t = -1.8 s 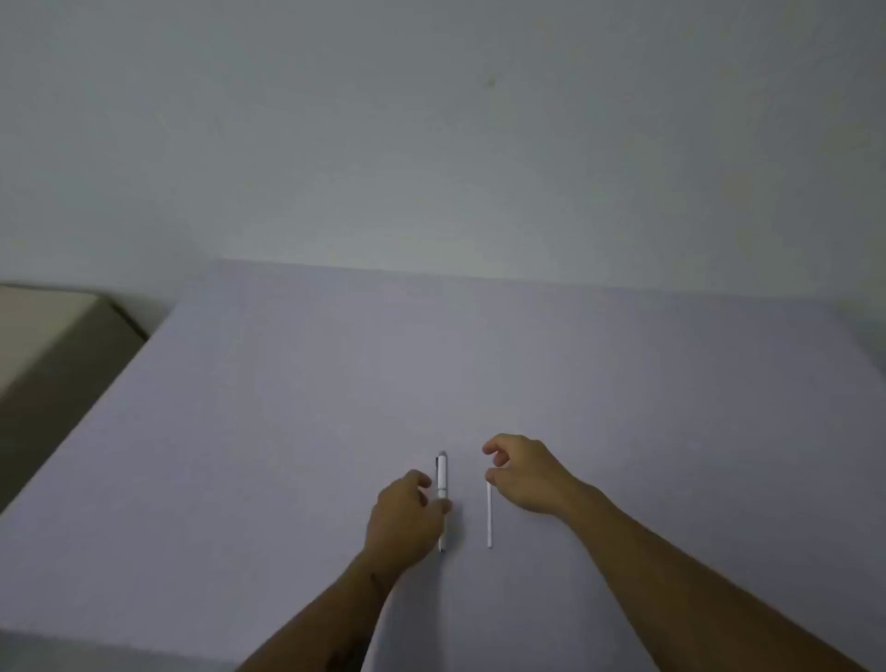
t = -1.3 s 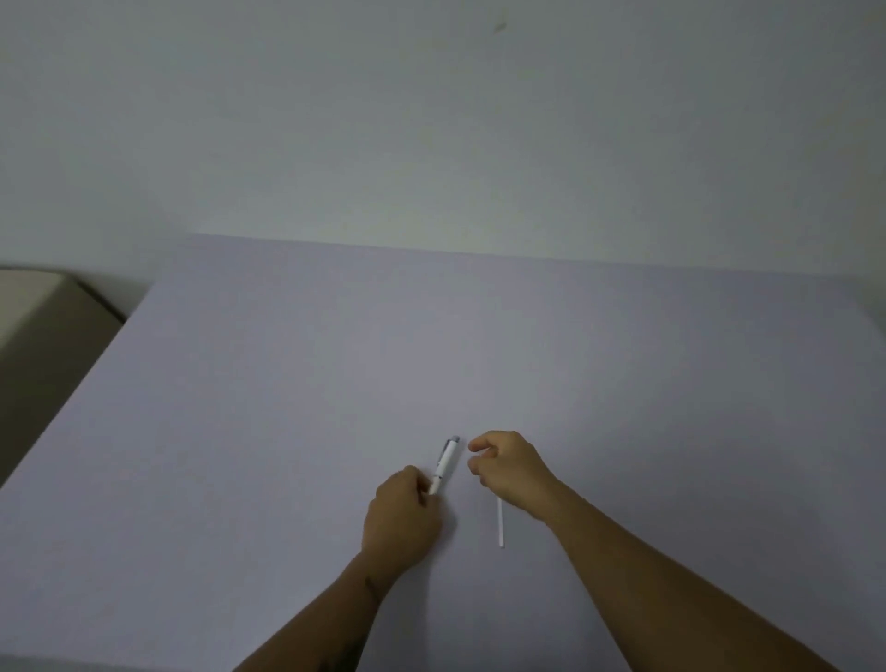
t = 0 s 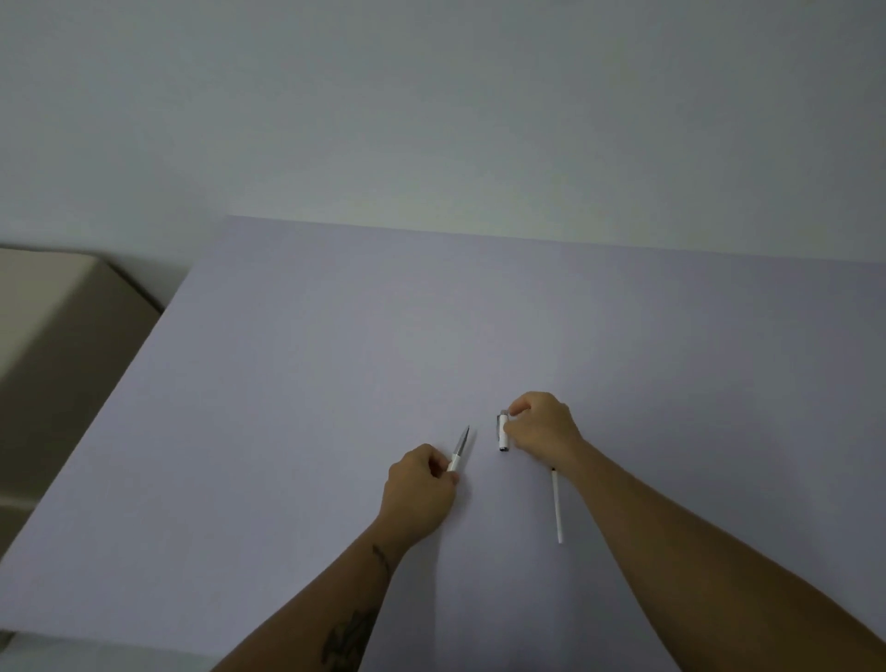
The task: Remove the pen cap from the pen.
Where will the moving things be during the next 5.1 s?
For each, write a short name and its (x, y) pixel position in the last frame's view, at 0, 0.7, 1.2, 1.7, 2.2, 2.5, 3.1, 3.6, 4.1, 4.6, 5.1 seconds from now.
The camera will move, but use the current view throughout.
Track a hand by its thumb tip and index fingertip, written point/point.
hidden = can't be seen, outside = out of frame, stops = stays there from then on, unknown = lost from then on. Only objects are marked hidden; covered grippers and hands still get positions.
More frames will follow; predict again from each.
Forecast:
white pen barrel: (453, 468) (546, 490) (538, 525) (486, 513) (440, 499) (440, 488) (439, 486) (432, 492) (428, 494) stops
silver pen tip section: (462, 439) (563, 455) (560, 466) (506, 458) (463, 450) (464, 441) (463, 438) (457, 441) stops
left hand: (451, 471)/(450, 474) (537, 492)/(546, 498) (541, 504)/(543, 506) (486, 495)/(490, 498) (442, 483)/(447, 488) (443, 473)/(447, 474) (443, 469)/(450, 472) (438, 475)/(443, 480) stops
right hand: (515, 427)/(509, 423) (559, 456)/(547, 465) (556, 469)/(549, 479) (500, 457)/(494, 459) (457, 454)/(454, 450) (470, 444)/(449, 441) (460, 442)/(447, 436) (452, 447)/(443, 439) stops

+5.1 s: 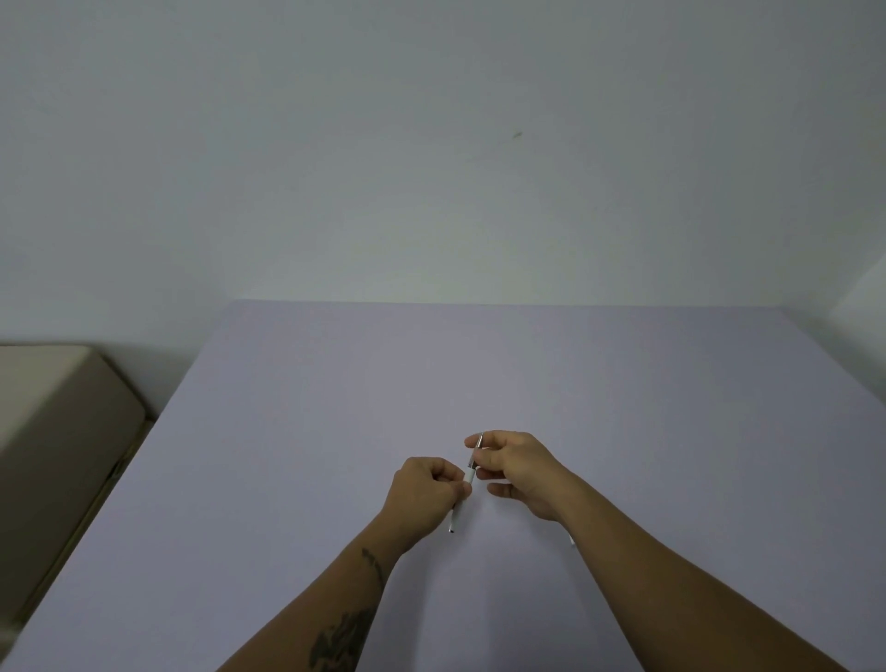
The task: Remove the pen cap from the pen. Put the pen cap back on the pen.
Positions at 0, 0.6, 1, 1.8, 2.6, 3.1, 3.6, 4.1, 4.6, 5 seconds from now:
white pen barrel: (460, 500) (462, 503) (467, 503) (476, 498) (480, 491) (490, 492) (513, 478) (528, 498) (525, 513) (519, 500)
silver pen tip section: (476, 450) (477, 456) (484, 454) (495, 451) (542, 450) (524, 456) stops
white ink refill: (572, 542) (572, 542) (572, 542) (572, 542) (572, 542) (572, 542) (572, 542) (572, 542) (572, 542) (555, 488)
clear ink refill with dark tip: hidden hidden hidden hidden (492, 446) (498, 449) (524, 452) (581, 487) (576, 477) hidden
left hand: (464, 484)/(467, 487) (464, 487)/(468, 488) (471, 487)/(474, 488) (479, 483)/(484, 483) (479, 478)/(482, 485) (488, 480)/(494, 485) (512, 479)/(513, 480) (525, 499)/(528, 500) (522, 509)/(526, 512) (513, 504)/(518, 508)
right hand: (476, 454)/(464, 447) (478, 452)/(466, 455) (479, 451)/(472, 458) (498, 452)/(485, 451) (546, 448)/(540, 437) (528, 456)/(532, 448) (519, 458)/(515, 460) (580, 475)/(579, 484) (577, 483)/(580, 485) (559, 500)/(567, 497)

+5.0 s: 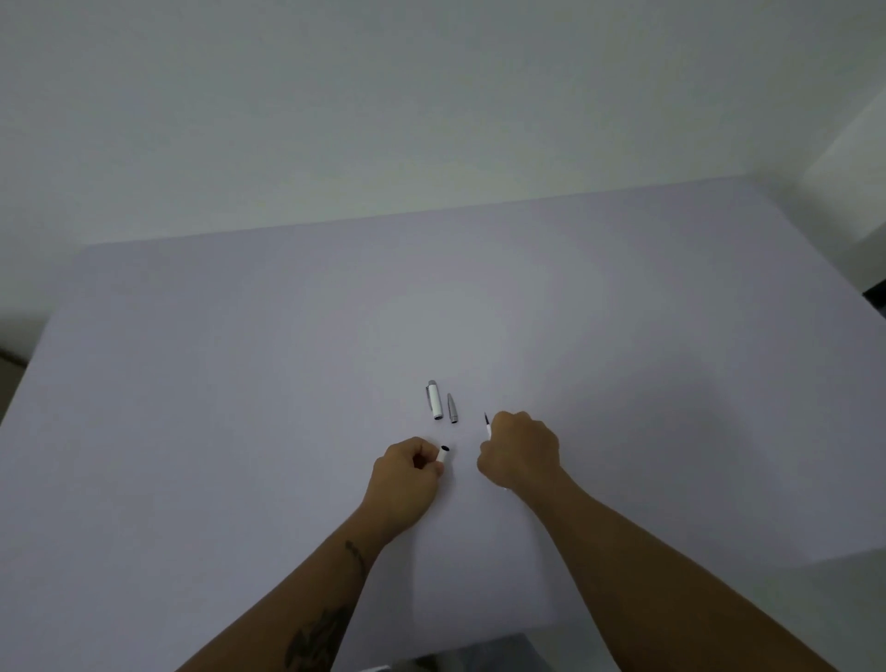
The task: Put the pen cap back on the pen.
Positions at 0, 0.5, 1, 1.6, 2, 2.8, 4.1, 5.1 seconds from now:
white pen barrel: (440, 459) (422, 469) (410, 462) (413, 446) (406, 443) (390, 443) (354, 458) (382, 467)
silver pen tip section: (451, 409) (451, 409) (451, 409) (451, 409) (451, 409) (426, 372) (367, 432) (400, 444)
white ink refill: (489, 428) (454, 410) (432, 409) (429, 409) (417, 401) (402, 410) hidden hidden
left hand: (435, 461)/(438, 470) (414, 472)/(422, 478) (404, 464)/(411, 468) (415, 447)/(416, 448) (411, 433)/(410, 433) (393, 445)/(391, 447) (352, 461)/(358, 458) (379, 470)/(383, 468)
right hand: (490, 444)/(499, 441) (459, 415)/(467, 430) (435, 405)/(429, 422) (432, 405)/(427, 414) (471, 395)/(458, 389) (434, 379)/(425, 376) (376, 437)/(368, 434) (389, 438)/(400, 446)

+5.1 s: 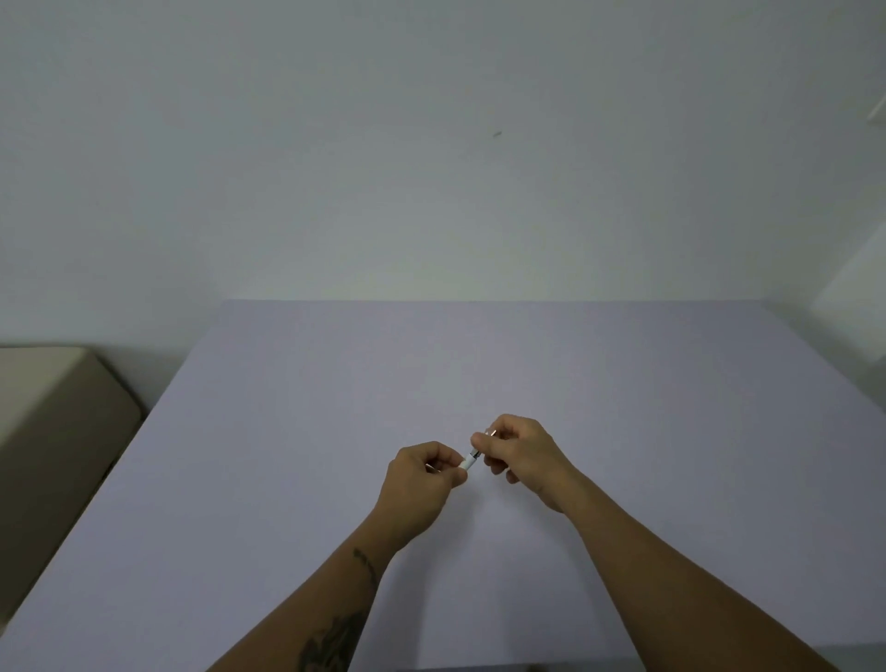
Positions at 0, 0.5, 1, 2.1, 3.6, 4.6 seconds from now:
white pen barrel: (464, 467) (530, 505) (629, 558) (467, 489) (453, 462) (464, 456)
silver pen tip section: (483, 443) (554, 462) (648, 503) (486, 440) (471, 417) (484, 410)
left hand: (461, 469)/(464, 467) (532, 490)/(538, 494) (624, 537)/(641, 544) (471, 472)/(476, 478) (458, 447)/(461, 448) (469, 438)/(474, 441)
right hand: (474, 439)/(480, 450) (544, 457)/(546, 463) (637, 496)/(634, 505) (481, 433)/(475, 436) (466, 417)/(468, 423) (474, 406)/(479, 416)

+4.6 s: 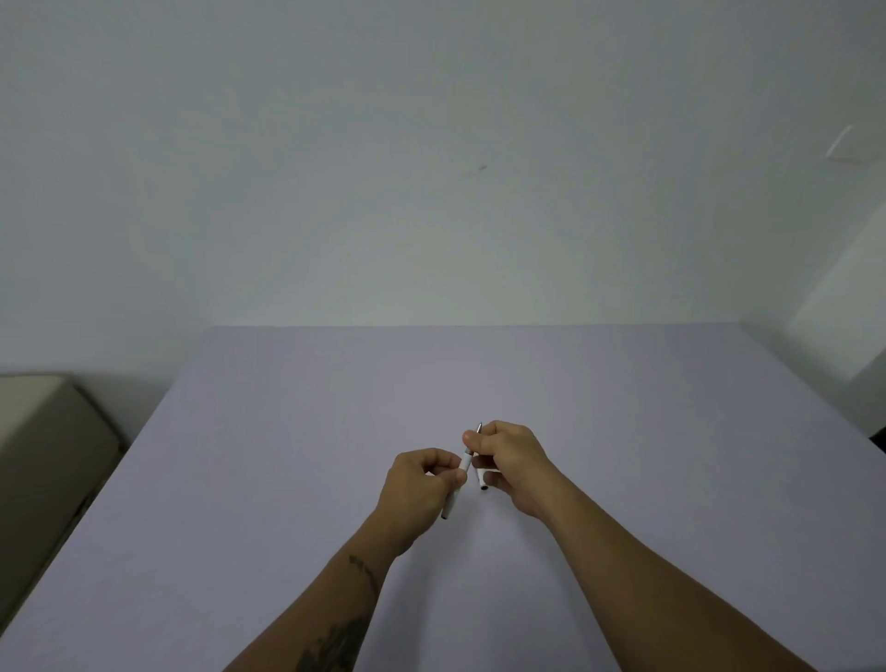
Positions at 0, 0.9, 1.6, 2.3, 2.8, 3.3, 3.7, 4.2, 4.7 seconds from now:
white pen barrel: (455, 488) (440, 494) (449, 478) (461, 477) (452, 488) (433, 493) (437, 485) (447, 473) (471, 478)
white pen cap with clip: (482, 477) (482, 477) (482, 477) (482, 477) (481, 472) (468, 457) (456, 428) (453, 437) (475, 434)
silver pen tip section: (475, 441) (460, 450) (464, 449) (471, 429) (462, 451) (442, 455) (446, 451) hidden hidden
left hand: (460, 469)/(465, 472) (445, 478)/(450, 479) (446, 475)/(454, 476) (462, 462)/(470, 468) (449, 492)/(458, 483) (435, 497)/(437, 487) (437, 491)/(442, 482) (449, 477)/(451, 471) (444, 477)/(436, 464)
right hand: (465, 437)/(470, 447) (457, 450)/(446, 453) (459, 447)/(461, 457) (505, 431)/(500, 427) (487, 461)/(489, 464) (469, 455)/(470, 461) (459, 428)/(457, 426) (457, 439)/(451, 441) (476, 443)/(471, 436)

